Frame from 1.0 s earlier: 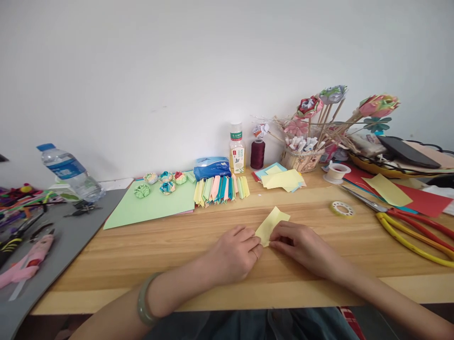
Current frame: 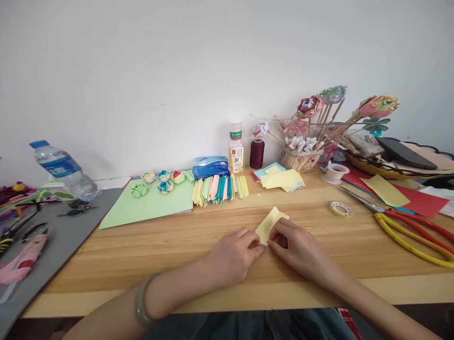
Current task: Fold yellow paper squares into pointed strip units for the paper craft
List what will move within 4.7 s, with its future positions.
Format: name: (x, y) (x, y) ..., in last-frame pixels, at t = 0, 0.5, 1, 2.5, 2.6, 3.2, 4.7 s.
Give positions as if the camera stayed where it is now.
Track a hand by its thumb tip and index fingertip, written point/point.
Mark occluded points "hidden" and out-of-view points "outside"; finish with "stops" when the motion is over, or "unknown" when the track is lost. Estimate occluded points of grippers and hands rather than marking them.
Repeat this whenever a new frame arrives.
yellow paper piece: (270, 225) (270, 224) (263, 232) (268, 245) (268, 246) (269, 246) (254, 214)
left hand: (256, 251)/(262, 250) (261, 250)/(264, 249) (246, 236)/(253, 233) (242, 235)/(256, 230) (240, 234)/(256, 231) (237, 233)/(255, 230) (247, 235)/(249, 234)
right hand: (274, 239)/(273, 244) (276, 238)/(273, 243) (261, 271)/(256, 250) (265, 230)/(260, 231) (266, 230)/(260, 231) (264, 227)/(257, 227) (262, 221)/(262, 227)

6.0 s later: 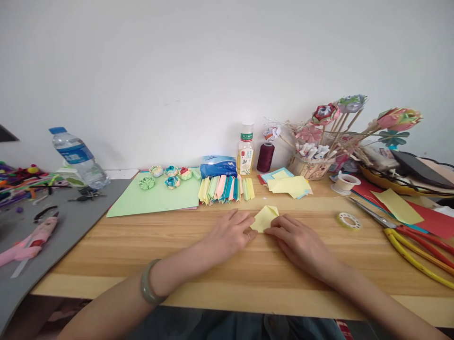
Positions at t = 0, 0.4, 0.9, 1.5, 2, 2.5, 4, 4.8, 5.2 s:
yellow paper piece: (264, 219) (261, 225) (267, 244) (265, 247) (265, 248) (265, 248) (265, 233) (264, 228) (263, 227)
left hand: (253, 236)/(256, 232) (250, 238)/(253, 232) (248, 231)/(254, 228) (251, 233)/(254, 231) (252, 234)/(255, 233) (252, 232)/(254, 233) (253, 237)/(249, 239) stops
right hand: (277, 234)/(264, 235) (254, 256)/(253, 242) (265, 223)/(265, 228) (268, 228)/(264, 231) (268, 232)/(265, 236) (274, 234)/(264, 236) (284, 241)/(276, 240) (281, 237)/(277, 238) (278, 230)/(278, 237)

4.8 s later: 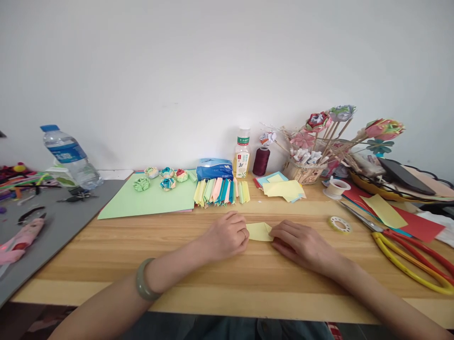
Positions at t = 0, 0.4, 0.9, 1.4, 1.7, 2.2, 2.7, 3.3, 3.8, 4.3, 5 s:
yellow paper piece: (259, 231) (257, 230) (256, 229) (256, 230) (256, 230) (258, 228) (256, 230) (256, 239) (250, 241) (258, 235) (259, 235)
left hand: (247, 234)/(243, 240) (243, 238)/(244, 241) (245, 232)/(245, 238) (244, 233)/(243, 240) (244, 234)/(242, 238) (246, 234)/(261, 241) (240, 239)/(245, 242) (246, 238)/(245, 230) (248, 239)/(246, 230) (247, 243)/(243, 234) (249, 240)/(246, 244)
right hand: (275, 240)/(271, 241) (272, 233)/(272, 241) (268, 230)/(272, 238) (269, 230)/(272, 238) (269, 230)/(272, 235) (276, 237)/(263, 238) (287, 239)/(267, 239) (274, 276)/(257, 272) (269, 237)/(254, 232) (272, 237)/(268, 233) (272, 233)/(271, 239)

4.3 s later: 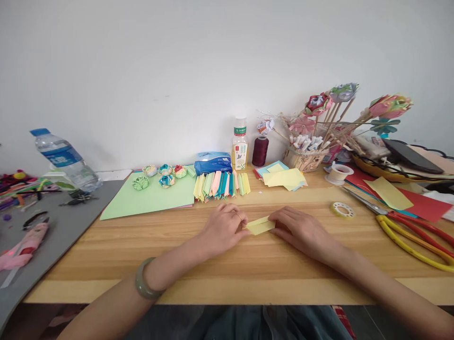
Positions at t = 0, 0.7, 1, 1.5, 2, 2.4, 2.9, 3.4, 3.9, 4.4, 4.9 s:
left hand: (249, 234)/(245, 225) (251, 231)/(249, 235) (250, 229)/(251, 233) (249, 228)/(248, 233) (255, 229)/(260, 230) (257, 246)/(261, 235) (249, 244)/(258, 234) (250, 242)/(257, 234) (250, 243)/(259, 236) (246, 244)/(257, 236) (234, 237)/(257, 242)
right hand: (275, 226)/(270, 223) (274, 223)/(273, 229) (272, 221)/(274, 228) (272, 219)/(274, 227) (272, 217)/(274, 224) (274, 216)/(276, 222) (273, 214)/(275, 221) (273, 215)/(275, 221) (283, 214)/(277, 209) (279, 245)/(265, 221) (281, 233)/(267, 217)

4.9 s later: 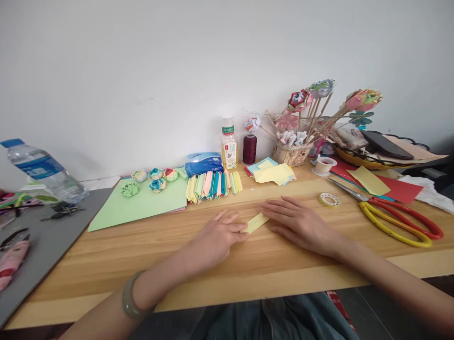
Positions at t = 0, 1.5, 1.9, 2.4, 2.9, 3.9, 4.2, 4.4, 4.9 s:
yellow paper piece: (256, 222) (252, 222) (252, 222) (250, 222) (258, 217) (241, 210) (243, 215) (245, 205) (238, 207)
left hand: (228, 236)/(251, 238) (246, 225)/(247, 227) (245, 222)/(240, 229) (237, 223)/(237, 222) (233, 223)/(236, 222) (238, 213)/(241, 214) (241, 216)/(239, 220) (233, 204)/(230, 207) (243, 217)/(245, 203)
right hand: (273, 227)/(259, 213) (256, 217)/(256, 220) (258, 216)/(258, 218) (259, 215)/(262, 214) (272, 209)/(270, 211) (243, 211)/(247, 216) (247, 213)/(262, 222) (253, 206)/(258, 217) (246, 210)/(253, 218)

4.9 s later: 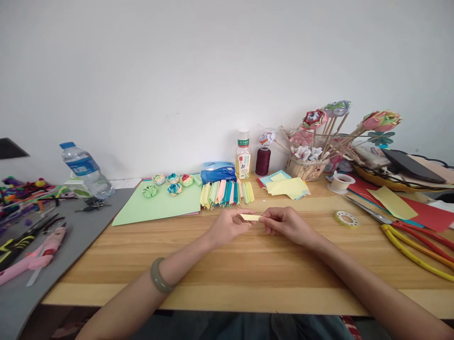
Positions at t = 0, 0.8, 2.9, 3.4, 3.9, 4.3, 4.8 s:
yellow paper piece: (287, 187) (287, 187) (291, 187) (291, 186) (292, 185) (269, 223) (272, 224)
left hand: (255, 227)/(258, 214) (250, 214)/(245, 227) unknown
right hand: (258, 221)/(265, 230) (259, 223)/(266, 231) (286, 198)/(283, 190) unknown

